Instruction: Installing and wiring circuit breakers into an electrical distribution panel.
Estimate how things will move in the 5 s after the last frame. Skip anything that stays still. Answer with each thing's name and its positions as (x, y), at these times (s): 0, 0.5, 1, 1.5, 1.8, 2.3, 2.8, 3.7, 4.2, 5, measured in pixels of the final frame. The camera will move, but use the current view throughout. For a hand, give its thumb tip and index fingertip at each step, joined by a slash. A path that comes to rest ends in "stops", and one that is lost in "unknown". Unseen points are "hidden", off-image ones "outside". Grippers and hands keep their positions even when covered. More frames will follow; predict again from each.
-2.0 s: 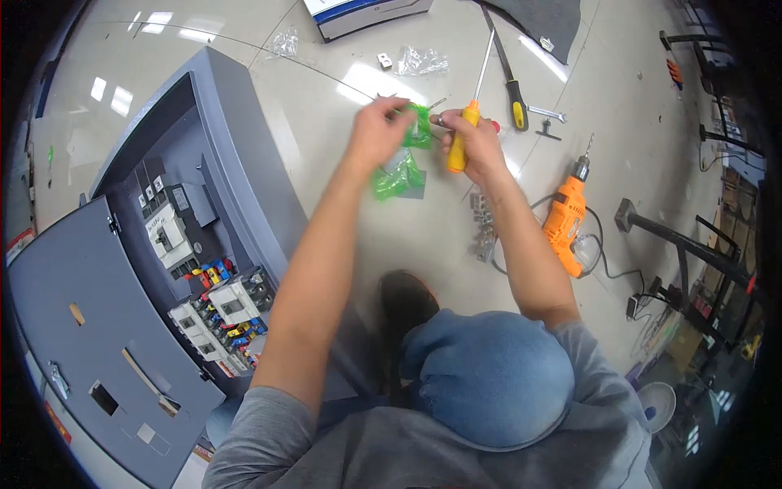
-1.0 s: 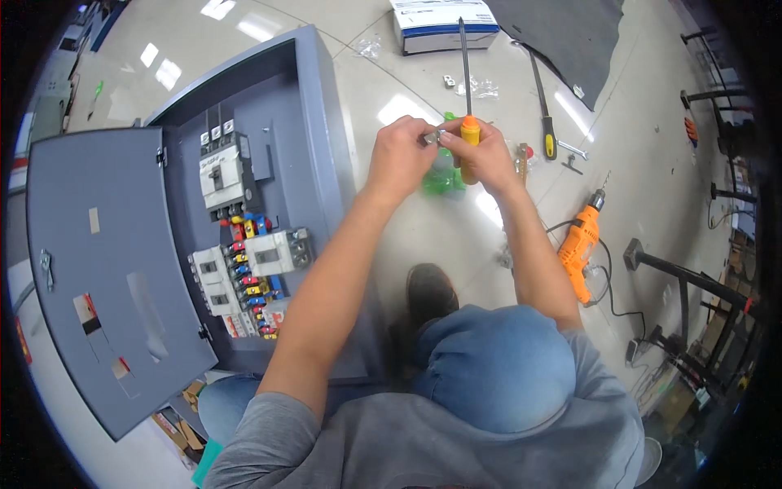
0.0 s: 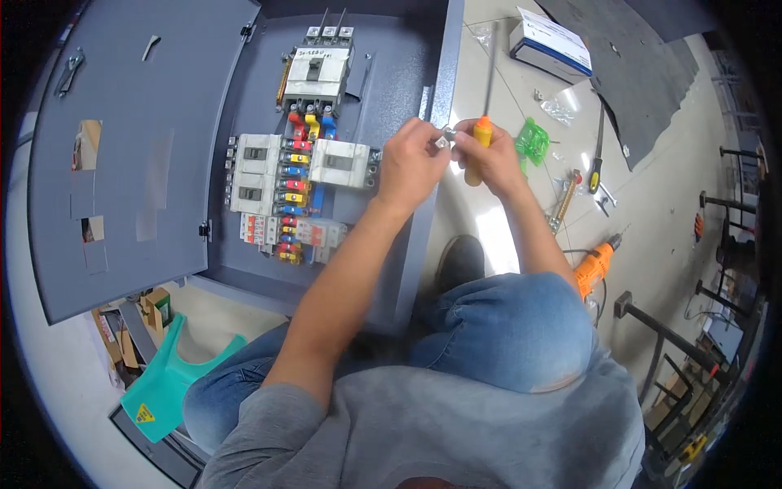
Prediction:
yellow-handled screwdriver: (484, 125) (477, 120) (441, 124) (492, 161) (476, 184) (474, 184) (452, 184) hidden hidden hidden
small metal terminal lug: (444, 138) (437, 139) (391, 163) (391, 179) (391, 176) (390, 175) (388, 173) (387, 169) (386, 167) hidden
left hand: (444, 150)/(439, 142) (442, 153)/(436, 140) (404, 172)/(396, 169) (404, 187)/(402, 185) (401, 182)/(402, 180) (401, 179)/(402, 179) (403, 178)/(399, 176) (386, 162)/(392, 151) (383, 165)/(391, 163) (386, 161)/(392, 157)
right hand: (453, 140)/(452, 137) (449, 137)/(447, 127) (454, 152)/(454, 129) (519, 182)/(512, 156) (506, 201)/(498, 178) (503, 201)/(496, 181) (486, 200)/(467, 181) (389, 190)/(364, 169) (347, 144)/(361, 136) (353, 154)/(357, 147)

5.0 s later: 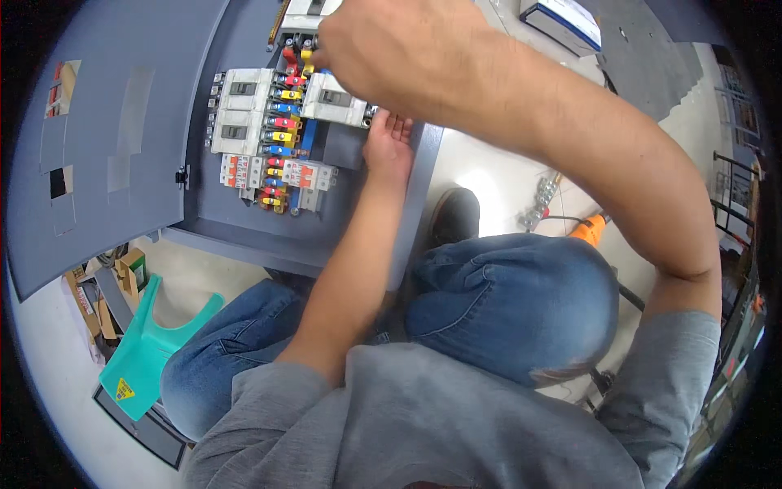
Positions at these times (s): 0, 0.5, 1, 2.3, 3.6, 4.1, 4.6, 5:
yellow-handled screwdriver: hidden hidden hidden hidden (565, 140) (541, 131) (547, 134) (554, 133)
green plastic bag of screws: (534, 100) (534, 100) (534, 100) (534, 100) (538, 116) (535, 120) (534, 121) (539, 116)
left hand: (383, 104)/(390, 101) (385, 108)/(389, 103) (386, 110)/(389, 108) (442, 96)/(444, 103) (525, 112)/(523, 98) (523, 124)/(518, 108) (525, 132)/(530, 128) (534, 129)/(537, 122)
right hand: (368, 73)/(372, 68) (363, 76)/(367, 71) (355, 79)/(372, 71) outside (553, 142)/(551, 151) (540, 138)/(546, 137) stops

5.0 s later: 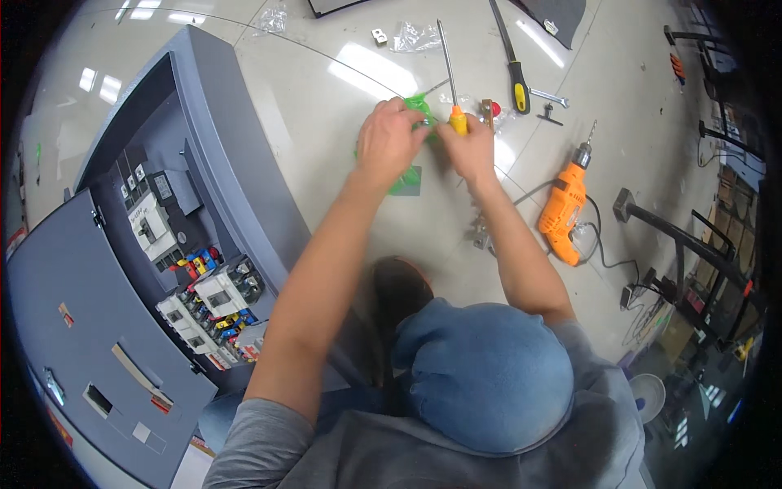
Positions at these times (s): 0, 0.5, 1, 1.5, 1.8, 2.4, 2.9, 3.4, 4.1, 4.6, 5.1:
yellow-handled screwdriver: (456, 110) (479, 96) (464, 83) (416, 119) (351, 157) (283, 247) (275, 267) (334, 281) (312, 297) (288, 309) (263, 313)
small metal terminal lug: (379, 37) (379, 37) (408, 71) (380, 151) (314, 215) (278, 300) (269, 284) (267, 280) (268, 281) (270, 270) (269, 271)
left hand: (423, 133)/(422, 120) (410, 63)/(400, 56) (405, 84)/(394, 78) (382, 169)/(371, 142) (331, 221)/(318, 195) (302, 283)/(291, 266) (287, 274)/(286, 268) (282, 268)/(287, 264) (283, 271)/(283, 265) (283, 260)/(280, 254) (280, 260)/(280, 254)
right hand: (439, 130)/(449, 128) (454, 112)/(457, 111) (437, 103)/(439, 101) (386, 155)/(394, 137) (322, 214)/(329, 186) (280, 283)/(284, 261) (314, 292)/(280, 252) (366, 296)/(358, 268) (344, 309)/(332, 288) (327, 316)/(302, 309) (292, 311)/(270, 312)

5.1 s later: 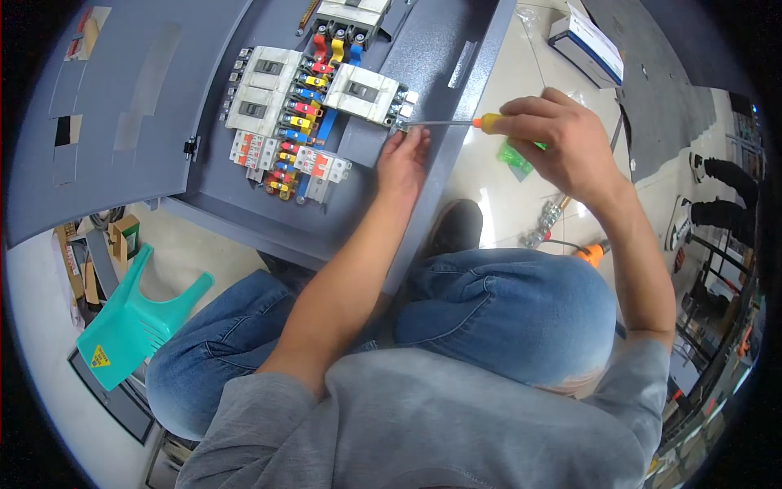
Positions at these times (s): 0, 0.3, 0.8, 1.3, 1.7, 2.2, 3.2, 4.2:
yellow-handled screwdriver: (479, 122) (467, 119) (403, 105) hidden hidden hidden hidden (396, 91)
left hand: (411, 129)/(408, 126) (408, 127)/(412, 124) (402, 121)/(406, 121) (385, 105)/(375, 98) (393, 111)/(395, 102) (394, 126)/(393, 116) (405, 121)/(411, 122) (410, 118)/(416, 122)
right hand: (517, 139)/(503, 124) (503, 130)/(486, 120) (419, 102)/(429, 92) (383, 89)/(384, 76) (428, 34)/(455, 26) (400, 72)/(413, 63) (392, 76)/(395, 71) (422, 79)/(418, 67)

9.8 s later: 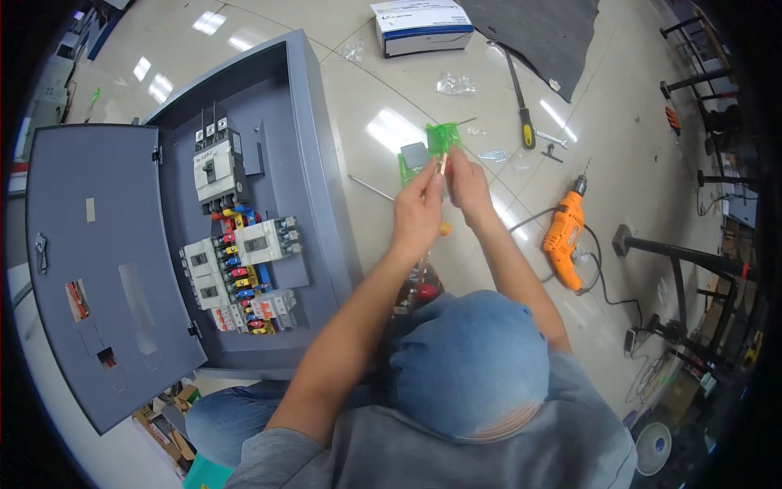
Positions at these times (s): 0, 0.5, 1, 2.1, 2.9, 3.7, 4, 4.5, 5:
copper terminal busbar: (423, 244) (417, 247) (428, 255) (431, 251) (450, 231) (445, 187) (441, 177) stops
red standoff insulator: (450, 168) (459, 185) (472, 200) (420, 189) stops
red standoff insulator: (426, 292) (406, 295) (411, 303) (410, 301) hidden (443, 232) (439, 220) (441, 213) (429, 214)
left hand: (437, 177)/(433, 159) (441, 188)/(441, 174) (457, 201)/(457, 191) (459, 201)/(458, 195) (464, 222)/(455, 217) (442, 182)/(429, 176) (437, 211)/(434, 212) (431, 206)/(426, 206) (427, 207)/(424, 209)
right hand: (453, 146)/(440, 174) (459, 172)/(450, 177) (477, 186)/(462, 197) (482, 193)/(474, 202) (472, 191)/(477, 190) (455, 211)/(443, 227) (451, 204)/(439, 217) (460, 196)/(447, 201) (450, 203)/(443, 206)

